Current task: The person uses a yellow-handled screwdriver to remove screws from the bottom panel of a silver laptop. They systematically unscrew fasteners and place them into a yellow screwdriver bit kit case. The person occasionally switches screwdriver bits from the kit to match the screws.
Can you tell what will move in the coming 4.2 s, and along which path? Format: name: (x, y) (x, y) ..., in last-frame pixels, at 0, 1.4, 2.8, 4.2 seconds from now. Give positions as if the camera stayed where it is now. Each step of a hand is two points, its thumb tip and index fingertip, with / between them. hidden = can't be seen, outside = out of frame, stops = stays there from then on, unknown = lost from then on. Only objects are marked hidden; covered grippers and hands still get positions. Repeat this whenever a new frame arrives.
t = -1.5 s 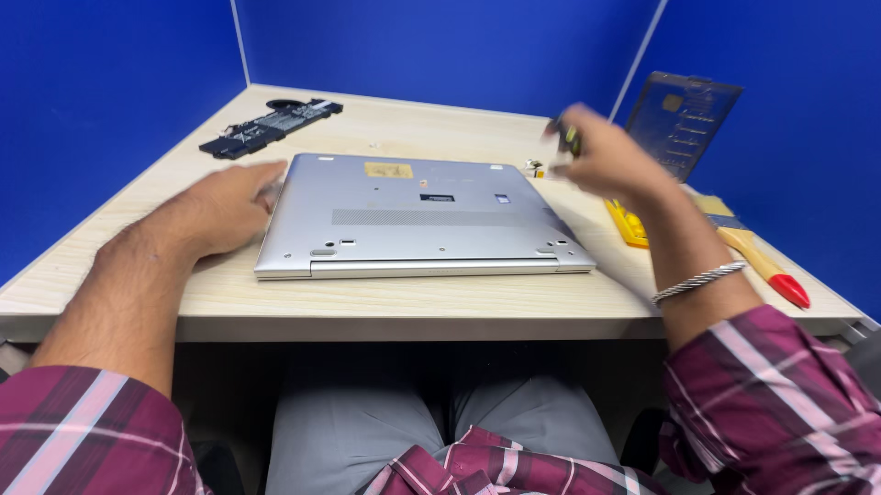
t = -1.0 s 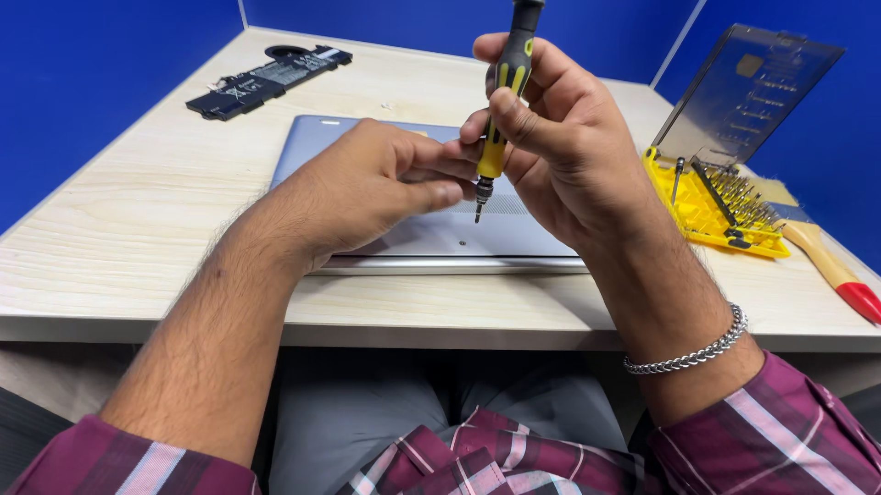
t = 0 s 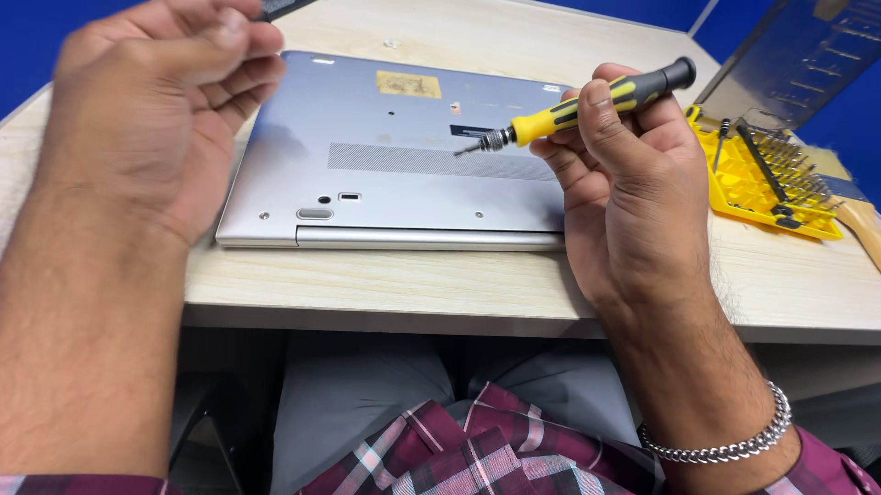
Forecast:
yellow and black screwdriver: (585, 107) (545, 126) (602, 311) (641, 176)
small metal screwdriver bit: (467, 150) (424, 134) (536, 222) (591, 103)
left hand: (246, 22)/(246, 13) (402, 140)/(409, 134) (538, 229)/(557, 228) (569, 96)/(577, 94)
right hand: (603, 92)/(603, 72) (563, 106)/(559, 99) (605, 257)/(544, 281) (598, 142)/(600, 135)

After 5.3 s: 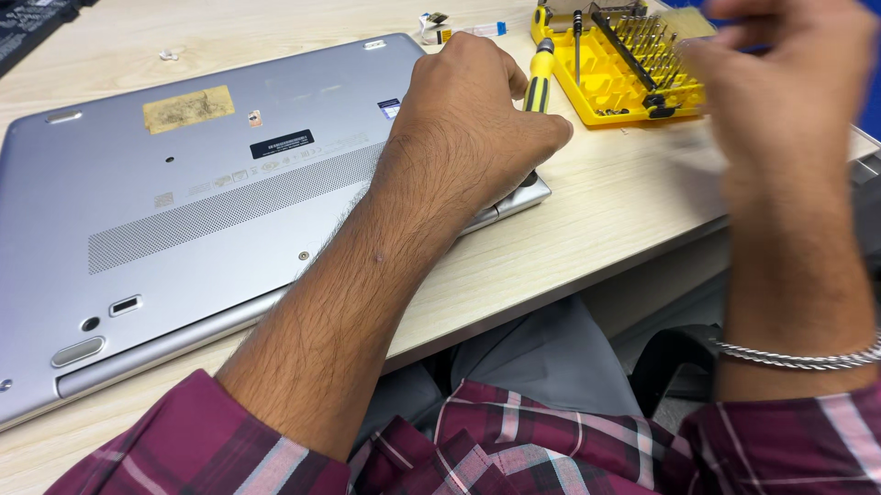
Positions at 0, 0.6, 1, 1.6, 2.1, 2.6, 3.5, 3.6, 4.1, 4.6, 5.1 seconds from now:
yellow and black screwdriver: (537, 99) (532, 103) (531, 102) (528, 101) (526, 101) (525, 99) (513, 70) (493, 77) (451, 118) (453, 131) (445, 123)
yellow bit kit case with clear lid: (619, 66) (619, 66) (619, 66) (619, 66) (619, 66) (619, 66) (619, 66) (619, 66) (593, 88) (580, 99) (580, 99)
left hand: (544, 134)/(511, 88) (542, 134)/(500, 93) (542, 132)/(501, 94) (538, 133)/(499, 88) (533, 133)/(502, 113) (536, 132)/(494, 96) (542, 100)/(500, 44) (494, 117)/(469, 87) (451, 143)/(443, 121) (455, 152)/(455, 143) (449, 139)/(449, 132)
right hand: (682, 63)/(703, 24) (671, 90)/(680, 64) (667, 94)/(681, 73) (652, 92)/(666, 68) (670, 61)/(669, 47) (663, 50)/(666, 40) (694, 75)/(693, 57) (685, 87)/(684, 64) (578, 127)/(618, 89) (640, 61)/(655, 37) (636, 65)/(642, 53)

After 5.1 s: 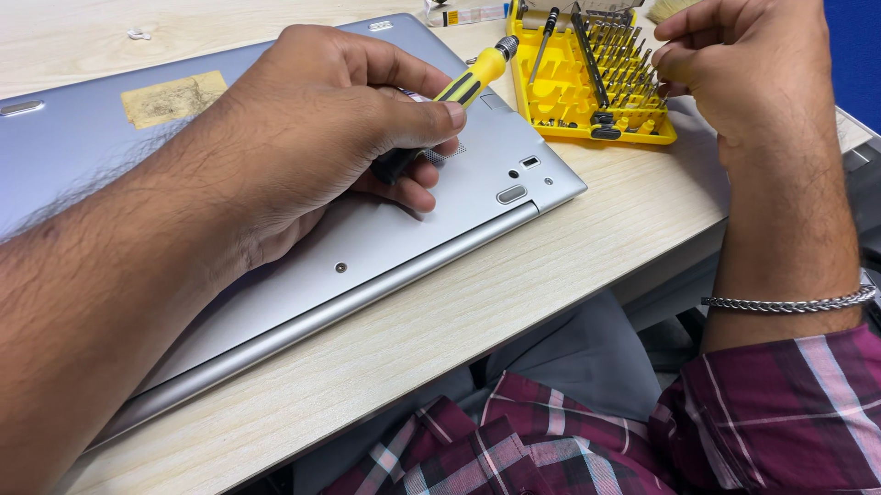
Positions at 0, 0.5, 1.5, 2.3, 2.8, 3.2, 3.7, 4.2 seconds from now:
yellow and black screwdriver: (452, 102) (440, 32) (501, 67) (494, 73) (494, 77) stops
left hand: (456, 120)/(456, 112) (449, 61)/(436, 24) (512, 100)/(486, 49) (506, 99)/(480, 55) (512, 103)/(483, 70) (510, 103)/(482, 70) (512, 107)/(484, 74) (514, 108)/(489, 74)
right hand: (658, 46)/(666, 33) (665, 51)/(665, 35) (680, 56)/(677, 44) (674, 53)/(677, 32) (669, 69)/(670, 51) (670, 66)/(669, 55) (636, 71)/(642, 57) (637, 73)/(643, 59)

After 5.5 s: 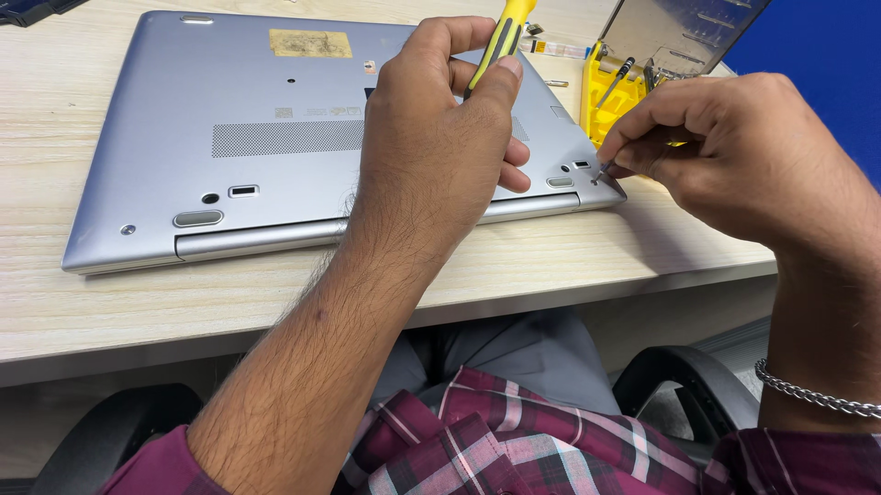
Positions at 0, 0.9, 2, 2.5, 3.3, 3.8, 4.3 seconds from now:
yellow and black screwdriver: (500, 47) (500, 50) (503, 49) (503, 48) (506, 51) (508, 55) (529, 46)
small metal screwdriver bit: (602, 173) (598, 171) (600, 168) (600, 169) (596, 169) (594, 159) (580, 162)
left hand: (508, 68)/(491, 35) (509, 68)/(491, 38) (513, 70)/(492, 40) (512, 71)/(491, 41) (512, 74)/(494, 44) (511, 78)/(496, 49) (533, 67)/(522, 46)
right hand: (624, 161)/(620, 148) (619, 157)/(617, 140) (613, 164)/(618, 145) (612, 166)/(618, 146) (614, 164)/(613, 146) (598, 156)/(619, 125) (604, 145)/(614, 134)

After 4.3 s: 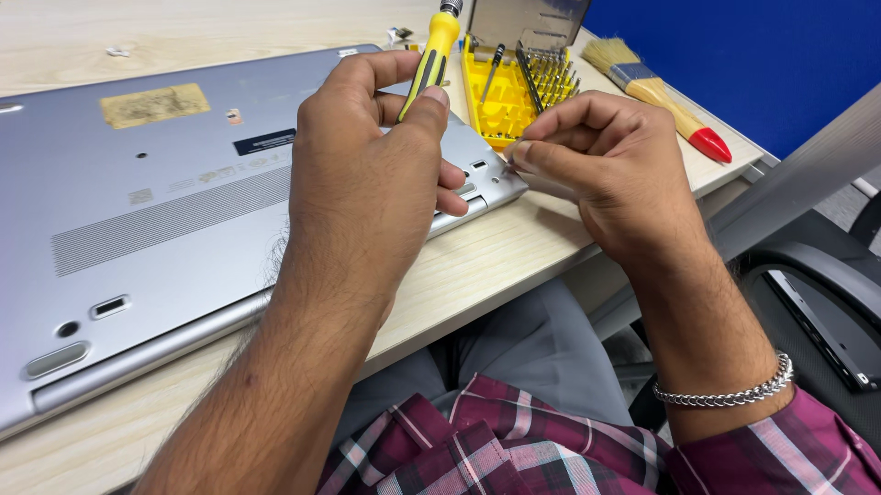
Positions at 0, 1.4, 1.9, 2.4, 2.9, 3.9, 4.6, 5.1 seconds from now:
yellow and black screwdriver: (428, 69) (431, 92) (433, 92) (424, 94) (412, 89) (463, 84) (453, 89) (461, 90)
small metal screwdriver bit: (505, 168) (503, 167) (524, 136) (569, 84) hidden hidden hidden hidden
left hand: (436, 92)/(421, 66) (442, 105)/(431, 80) (451, 100)/(441, 69) (446, 99)/(443, 132) (426, 100)/(415, 74) (477, 97)/(453, 68) (471, 101)/(455, 111) (475, 100)/(456, 89)
right hand: (524, 148)/(531, 135) (517, 152)/(516, 143) (536, 131)/(536, 124) (570, 83)/(565, 79) (525, 40)/(532, 46) (580, 81)/(580, 62) (556, 85)/(558, 67) unknown

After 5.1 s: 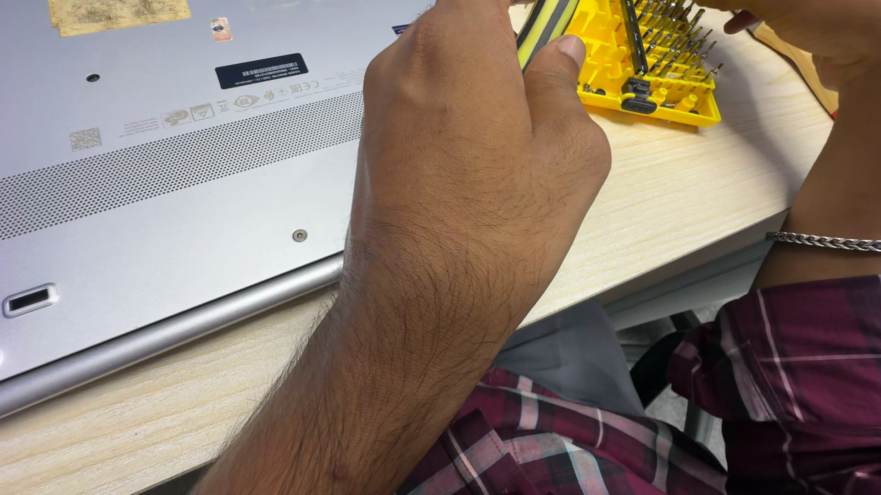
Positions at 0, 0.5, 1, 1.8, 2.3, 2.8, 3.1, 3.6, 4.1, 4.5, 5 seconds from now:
yellow and black screwdriver: (546, 25) (553, 8) (538, 15) (547, 31) (549, 24) (550, 24) (547, 29) (540, 27) (539, 19) (541, 24) (548, 25)
small metal screwdriver bit: hidden outside (684, 9) (634, 94) (596, 149) (589, 143) (589, 148) (587, 143) (594, 138) stops
left hand: (567, 48)/(537, 22) (565, 53)/outside (548, 53)/outside (548, 71)/(537, 8) (556, 77)/(532, 19) (557, 80)/(530, 22) (560, 79)/(531, 17) (548, 78)/(521, 13) (554, 62)/outside (555, 74)/(523, 8) (553, 80)/(527, 23)

